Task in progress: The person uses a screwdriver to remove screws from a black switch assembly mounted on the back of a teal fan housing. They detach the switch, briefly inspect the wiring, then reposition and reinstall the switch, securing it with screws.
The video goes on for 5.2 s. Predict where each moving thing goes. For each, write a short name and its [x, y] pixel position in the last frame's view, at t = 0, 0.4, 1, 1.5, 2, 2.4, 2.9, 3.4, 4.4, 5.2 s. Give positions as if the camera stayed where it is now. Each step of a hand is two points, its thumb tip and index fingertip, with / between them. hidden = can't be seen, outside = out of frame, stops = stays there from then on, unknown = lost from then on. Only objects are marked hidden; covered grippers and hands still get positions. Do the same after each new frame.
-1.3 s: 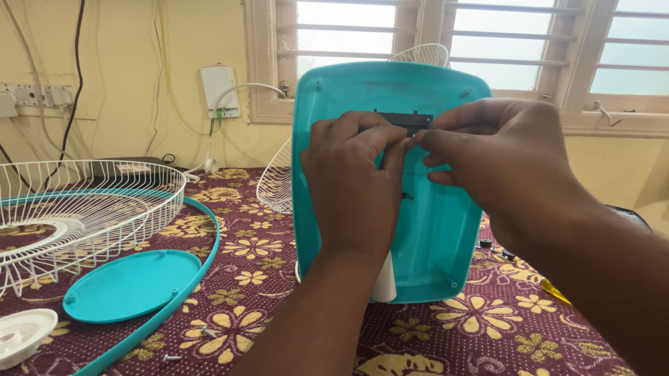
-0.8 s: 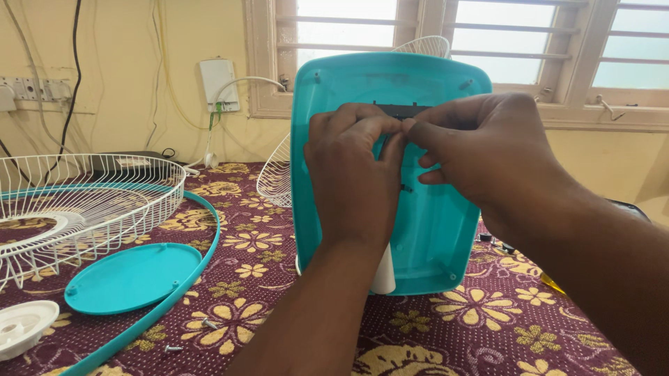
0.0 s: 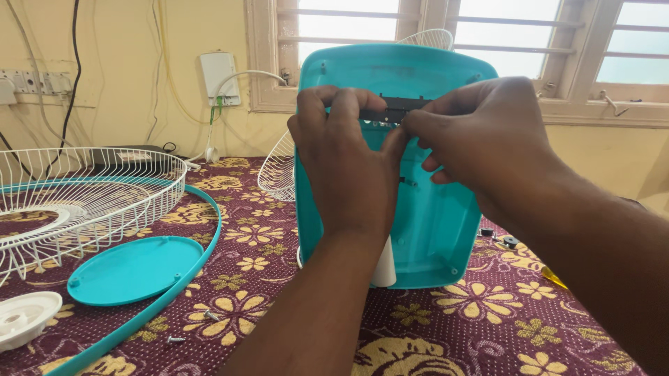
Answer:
black switch assembly: [395, 110] [394, 111] [391, 110] [399, 110] [407, 113] [401, 109] [400, 108] [401, 109] [403, 104] [420, 118]
left hand: [408, 131]/[378, 108] [408, 134]/[377, 103] [405, 132]/[376, 98] [416, 133]/[403, 97] [438, 128]/[399, 101] [431, 127]/[399, 93] [428, 127]/[398, 94] [430, 128]/[401, 94] [441, 128]/[443, 111] [434, 121]/[427, 101]
right hand: [409, 120]/[416, 128] [408, 122]/[422, 127] [403, 115]/[420, 113] [484, 104]/[490, 109] [485, 118]/[482, 115] [464, 115]/[468, 104] [447, 119]/[449, 109] [444, 110]/[448, 114] [454, 119]/[467, 115] [443, 110]/[454, 116]

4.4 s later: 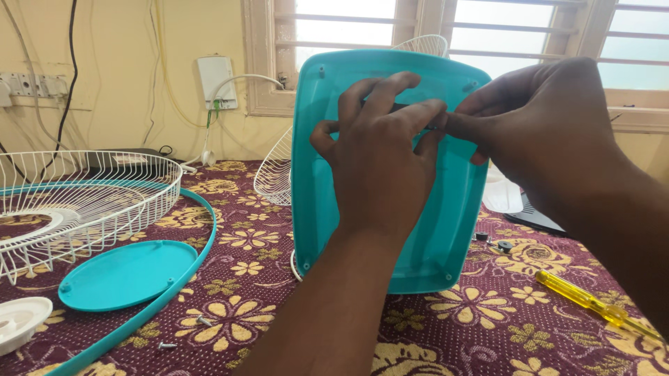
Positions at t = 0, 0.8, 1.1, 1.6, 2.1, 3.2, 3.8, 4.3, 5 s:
yellow screwdriver: [596, 304] [596, 304] [596, 304] [596, 304] [596, 304] [553, 249] [581, 114] [537, 90] [542, 93]
black switch assembly: [400, 109] [417, 123] [417, 121] [418, 123] [418, 129] [413, 127] [414, 132] [413, 131] hidden
left hand: [437, 133]/[440, 116] [431, 126]/[424, 106] [433, 130]/[425, 108] [437, 123]/[430, 114] [440, 127]/[436, 120] stops
right hand: [450, 123]/[464, 120] [440, 115]/[451, 121] [438, 127]/[455, 126] [450, 124]/[454, 123] [465, 118]/[462, 121] [561, 262]/[563, 257] [594, 107]/[609, 86] [546, 102]/[560, 77] [536, 103]/[565, 64]

